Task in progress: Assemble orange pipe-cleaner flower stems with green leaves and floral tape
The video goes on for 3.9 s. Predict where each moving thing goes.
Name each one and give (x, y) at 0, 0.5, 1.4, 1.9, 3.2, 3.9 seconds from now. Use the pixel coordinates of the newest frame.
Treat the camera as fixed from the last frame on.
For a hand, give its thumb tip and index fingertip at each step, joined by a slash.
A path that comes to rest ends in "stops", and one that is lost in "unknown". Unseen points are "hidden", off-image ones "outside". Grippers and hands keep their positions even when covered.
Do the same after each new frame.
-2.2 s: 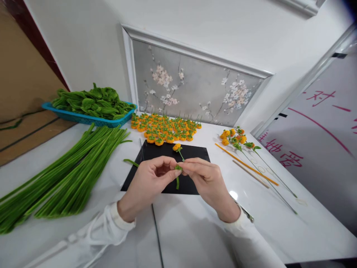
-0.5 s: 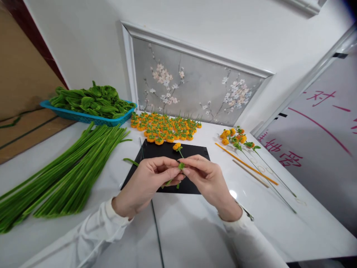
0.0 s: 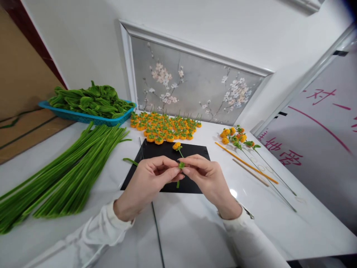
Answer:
small green pipe-cleaner leaf with coiled tip: (181, 166) (182, 168) (182, 167) (183, 165) (180, 168) (174, 160)
left hand: (182, 169)/(182, 170) (181, 171)/(183, 171) (178, 172)/(182, 170) (182, 167)/(179, 160) (176, 171)/(182, 165) (180, 163)/(179, 155)
right hand: (185, 169)/(178, 162) (183, 170)/(179, 165) (185, 169)/(178, 165) (184, 167)/(181, 162) (188, 168)/(181, 171) (172, 174)/(173, 185)

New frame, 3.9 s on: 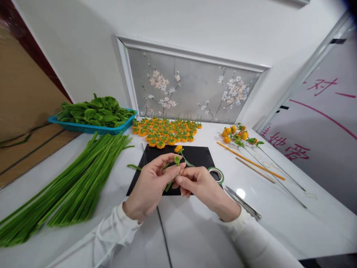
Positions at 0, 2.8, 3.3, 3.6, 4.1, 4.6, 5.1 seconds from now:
small green pipe-cleaner leaf with coiled tip: (175, 164) (168, 180) stops
short green pipe-cleaner length: (134, 167) (134, 167) (134, 167) (134, 167) (140, 173) (161, 152) (129, 138)
small metal thread snips: (243, 203) (243, 203) (243, 203) (243, 203) (240, 205) (197, 164) (197, 164)
right hand: (175, 177)/(177, 188) (302, 133)/(302, 134) (258, 179)/(254, 173) (247, 200)/(246, 193) (246, 214)/(247, 216) (213, 186)/(209, 194) (200, 187)/(197, 193)

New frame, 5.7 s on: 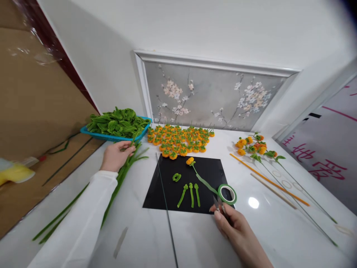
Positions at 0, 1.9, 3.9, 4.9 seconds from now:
short green pipe-cleaner length: (131, 145) (194, 201) (193, 205) (189, 208)
small metal thread snips: (220, 206) (197, 204) stops
left hand: (137, 146)/(134, 143) (197, 203)/(196, 194) (198, 205)/(198, 197) (198, 206)/(197, 199)
right hand: (214, 211)/(211, 214) (201, 201)/(203, 221) (202, 207)/(198, 218) (204, 207)/(203, 224)

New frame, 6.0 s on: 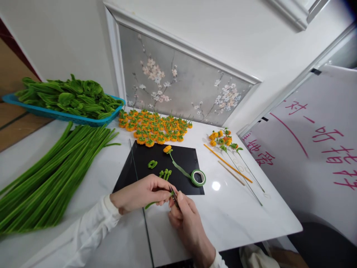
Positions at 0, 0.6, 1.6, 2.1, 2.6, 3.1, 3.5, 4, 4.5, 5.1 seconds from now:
short green pipe-cleaner length: (159, 199) (160, 200) (171, 194) (171, 190) (169, 185) (172, 178) (173, 179) (173, 176) (173, 178) (169, 177)
small metal thread snips: (174, 195) (175, 195) (174, 194) (173, 191) (170, 185) (171, 179) (170, 180) (172, 178) (171, 179) (171, 176)
left hand: (172, 196)/(176, 204) (173, 197)/(160, 209) (171, 198)/(171, 204) (172, 193)/(166, 203) (171, 187)/(164, 196) (170, 181)/(164, 191) (170, 181)/(170, 191) (169, 177)/(170, 187) (170, 179)/(167, 191) (165, 179)/(172, 183)
right hand: (180, 191)/(174, 206) (181, 190)/(174, 208) (176, 197)/(174, 208) (178, 197)/(178, 207) (173, 188)/(174, 198) (173, 183)/(174, 192) (174, 184)/(173, 192) (175, 182)/(173, 191) (176, 183)/(174, 194) (177, 177)/(172, 193)

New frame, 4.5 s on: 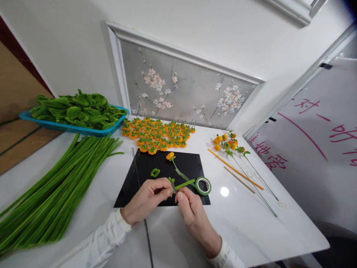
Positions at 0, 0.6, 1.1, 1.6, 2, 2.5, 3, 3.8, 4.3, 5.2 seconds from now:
short green pipe-cleaner length: (176, 188) (172, 187) (171, 186) (171, 187) (171, 182) (169, 176) (178, 187) (177, 191) (183, 196) (174, 189)
small metal thread snips: (174, 189) (174, 185) (174, 190) (174, 191) (173, 185) (216, 186) (211, 189) (211, 189) (209, 194) (204, 203)
left hand: (173, 189)/(170, 202) (168, 190)/(175, 193) (166, 192)/(171, 203) (169, 194)/(172, 204) (168, 185)/(174, 194) (167, 177)/(169, 181) (177, 187)/(179, 194) (172, 189)/(177, 197) (178, 196)/(179, 208) (170, 183)/(173, 187)
right hand: (179, 194)/(178, 205) (180, 186)/(176, 204) (176, 193)/(175, 209) (177, 193)/(177, 207) (178, 183)/(175, 198) (215, 192)/(214, 184) (215, 190)/(219, 179) (182, 198)/(186, 215) (190, 184)/(195, 204) (195, 203)/(197, 190)

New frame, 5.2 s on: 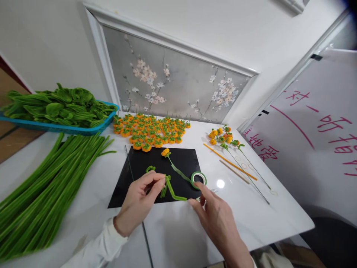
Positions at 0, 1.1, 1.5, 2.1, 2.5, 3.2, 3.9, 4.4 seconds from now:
short green pipe-cleaner length: (169, 186) (167, 188) (177, 200) (165, 185) (163, 179) (162, 208) (163, 184) (164, 188)
small metal thread snips: (200, 198) (184, 202) (197, 211) (185, 199) (184, 203) (182, 222) (191, 189) (184, 200)
left hand: (164, 181)/(168, 184) (172, 185)/(173, 187) (178, 201)/(176, 206) (168, 185)/(167, 184) (165, 179)/(162, 177) (169, 206)/(172, 199) (167, 185)/(170, 181) (168, 185)/(169, 184)
right hand: (191, 198)/(193, 186) (183, 192)/(176, 191) (198, 192)/(191, 198) (181, 184)/(174, 180) (178, 187)/(174, 188) (176, 204)/(173, 206) (183, 182)/(174, 181) (172, 196)/(170, 205)

